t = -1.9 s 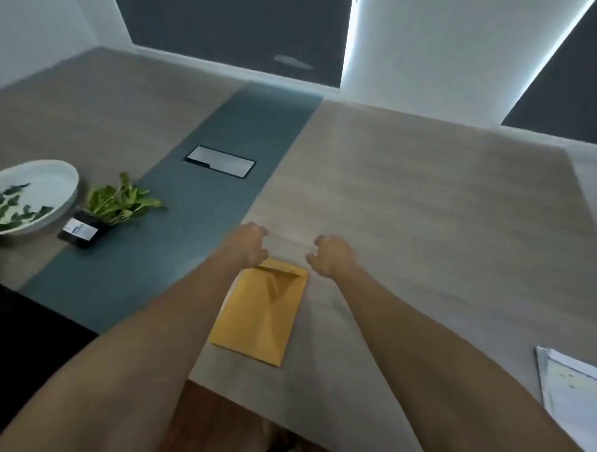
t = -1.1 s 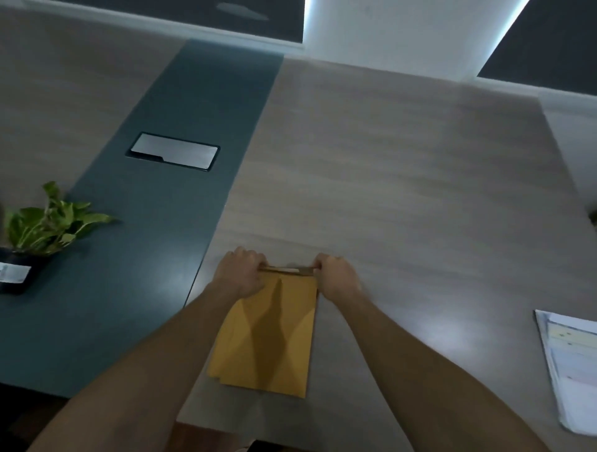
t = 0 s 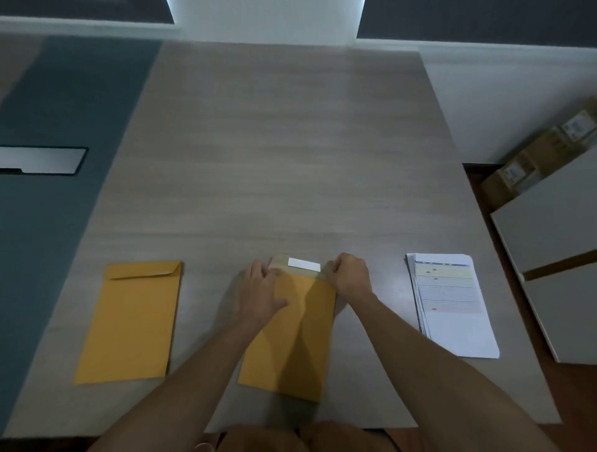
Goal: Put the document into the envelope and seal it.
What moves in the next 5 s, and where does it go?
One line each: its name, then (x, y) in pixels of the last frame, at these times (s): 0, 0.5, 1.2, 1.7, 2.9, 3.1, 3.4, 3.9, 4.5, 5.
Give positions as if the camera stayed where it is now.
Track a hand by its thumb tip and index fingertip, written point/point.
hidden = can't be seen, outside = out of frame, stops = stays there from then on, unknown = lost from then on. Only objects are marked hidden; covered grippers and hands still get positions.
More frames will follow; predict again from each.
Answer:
papers with colored table: (452, 304) (452, 304) (452, 304) (449, 305) (450, 305) (449, 304) (452, 304) (454, 302) (408, 262) (319, 254)
left hand: (291, 300)/(279, 272) (292, 300)/(281, 270) (395, 303)/(385, 283) (440, 314)/(428, 306) (435, 303)/(441, 308) (434, 303)/(434, 304) (442, 307)/(433, 302) (447, 296)/(442, 290) (395, 269)/(389, 259) (306, 272)/(297, 259)
right hand: (333, 264)/(336, 271) (325, 266)/(328, 274) (444, 271)/(451, 271) (461, 304)/(488, 295) (460, 303)/(487, 292) (459, 303)/(487, 292) (459, 303)/(487, 292) (460, 305)/(483, 297) (451, 278)/(458, 273) (345, 270)/(345, 257)

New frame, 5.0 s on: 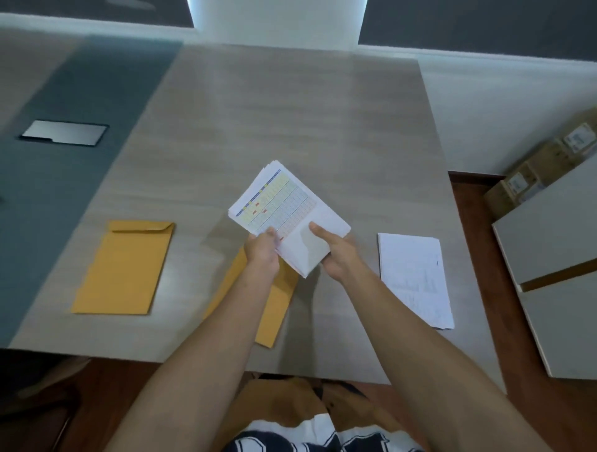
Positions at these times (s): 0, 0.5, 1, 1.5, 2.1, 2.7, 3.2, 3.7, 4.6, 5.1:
yellow envelope: (266, 300) (266, 300) (266, 300) (266, 300) (268, 287) (251, 286) (251, 282) (244, 275) (262, 260) (266, 255)
papers with colored table: (289, 219) (259, 247) (261, 260) (276, 255) (331, 212) (312, 224) (308, 229) (303, 232) (310, 233) (313, 233)
left hand: (276, 233)/(270, 223) (222, 251)/(221, 236) (232, 271)/(232, 257) (241, 249)/(244, 244) (272, 266)/(262, 234) (266, 269)/(263, 234) (263, 270)/(268, 233) (288, 288)/(265, 221) (304, 280)/(291, 209) (305, 278)/(289, 205)
right hand: (306, 228)/(311, 222) (277, 243)/(286, 236) (276, 269)/(286, 259) (292, 260)/(304, 252) (345, 216)/(357, 214) (328, 219)/(339, 213) (321, 226)/(319, 217) (313, 228)/(312, 220) (308, 228)/(306, 227) (311, 226)/(313, 232)

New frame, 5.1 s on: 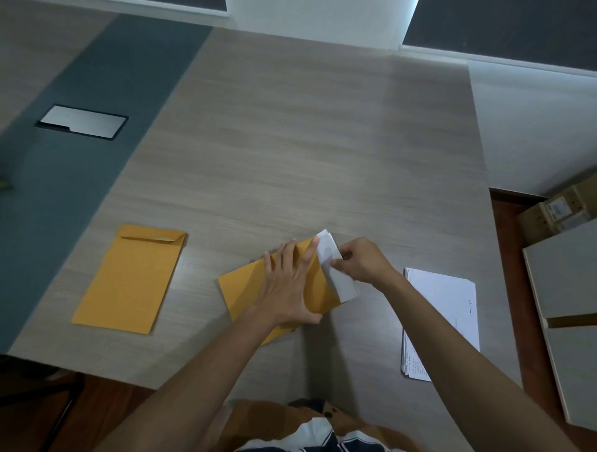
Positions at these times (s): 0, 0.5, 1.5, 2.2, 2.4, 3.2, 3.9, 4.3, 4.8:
yellow envelope: (282, 289) (286, 287) (278, 302) (276, 301) (277, 301) (303, 317) (295, 327) (292, 333) (290, 331)
white adhesive backing strip: hidden hidden (325, 283) (339, 281) (347, 273) (347, 241) (362, 229) stops
left hand: (322, 319)/(312, 236) (325, 318)/(320, 235) (320, 328)/(307, 252) (321, 327)/(307, 252) (321, 326)/(307, 253) (309, 299)/(293, 270) (294, 303)/(287, 277) (289, 310)/(288, 271) (277, 305)/(277, 277)
right hand: (334, 260)/(336, 265) (330, 269)/(323, 271) (322, 288)/(337, 284) (339, 284)/(343, 273) (347, 277)/(349, 266) (338, 266)/(346, 254) (318, 275)/(326, 254) (321, 301)/(316, 283) (288, 302)/(292, 280)

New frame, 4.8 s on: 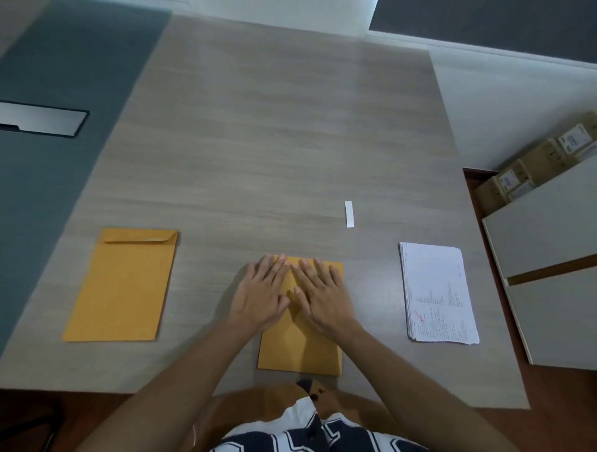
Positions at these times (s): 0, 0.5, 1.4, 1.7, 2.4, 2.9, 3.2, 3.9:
yellow envelope: (301, 315) (303, 314) (303, 314) (303, 314) (305, 303) (317, 247) (324, 212) (326, 189)
left hand: (286, 292)/(280, 265) (288, 294)/(282, 261) (292, 291)/(287, 261) (291, 292)/(286, 262) (304, 297)/(285, 253) (316, 256)/(300, 203) (323, 218)/(305, 172) (325, 192)/(308, 159)
right hand: (298, 287)/(297, 265) (334, 288)/(330, 269) (332, 286)/(331, 272) (310, 283)/(307, 265) (325, 281)/(331, 263) (326, 237)/(340, 210) (331, 200)/(343, 178) (335, 177)/(346, 165)

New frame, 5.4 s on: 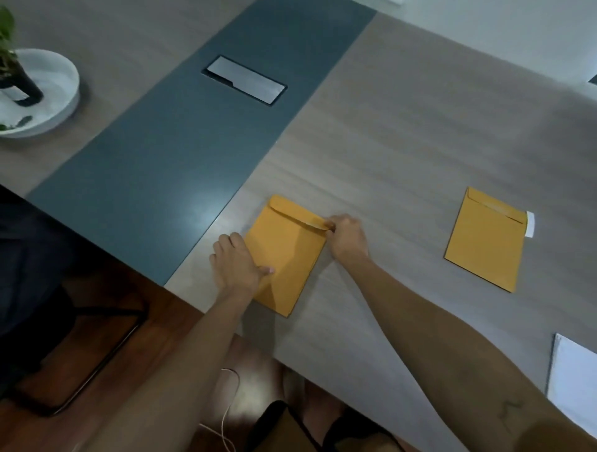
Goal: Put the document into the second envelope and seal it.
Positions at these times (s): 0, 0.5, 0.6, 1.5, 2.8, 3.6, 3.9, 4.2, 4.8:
yellow envelope: (282, 253) (342, 288) (363, 303) (379, 313) (373, 320) stops
white printed papers: (576, 382) (576, 382) (576, 382) (576, 382) (576, 406) (582, 406) (575, 404) (574, 405) (579, 407)
left hand: (275, 268)/(240, 249) (329, 296)/(311, 264) (351, 310)/(334, 274) (477, 351)/(469, 328) (576, 407)/(560, 389) (583, 414)/(577, 395) (574, 415)/(568, 390) (579, 413)/(571, 390) outside/(588, 388)
right hand: (333, 228)/(327, 223) (410, 268)/(412, 263) (433, 290)/(438, 287) (521, 347)/(524, 342) outside stops

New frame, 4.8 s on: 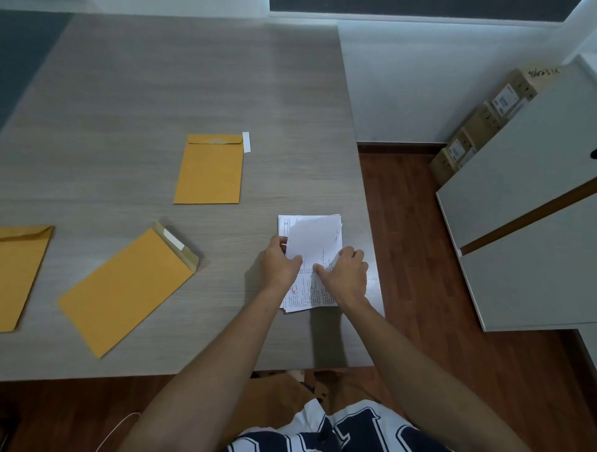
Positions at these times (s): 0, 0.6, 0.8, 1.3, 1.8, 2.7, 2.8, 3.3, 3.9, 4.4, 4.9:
yellow envelope: (130, 289) (130, 289) (130, 289) (130, 289) (130, 289) (130, 289) (130, 289) (130, 289) (130, 289) (130, 289) (145, 286)
white printed papers: (311, 262) (303, 262) (287, 258) (259, 263) (249, 267) (168, 251) (151, 245) (153, 243) (143, 286) (174, 265) (193, 233)
white printed sheet: hidden hidden (326, 260) (318, 261) (335, 243) hidden hidden hidden hidden hidden hidden
left hand: (298, 258)/(290, 245) (290, 248)/(286, 246) (271, 245)/(268, 242) (245, 255)/(243, 251) (235, 252)/(237, 249) (167, 243)/(164, 236) (155, 238)/(152, 232) (120, 252)/(113, 239) (123, 304)/(126, 288) (124, 283)/(130, 266) (163, 285)/(159, 238)
right hand: (315, 263)/(343, 251) (318, 260)/(340, 252) (329, 248)/(345, 249) (326, 256)/(346, 249) (351, 240)/(349, 233) (210, 243)/(221, 247) (195, 252)/(199, 251) (192, 245)/(202, 233) (172, 290)/(184, 277) (198, 269)/(217, 260) (217, 233)/(233, 227)

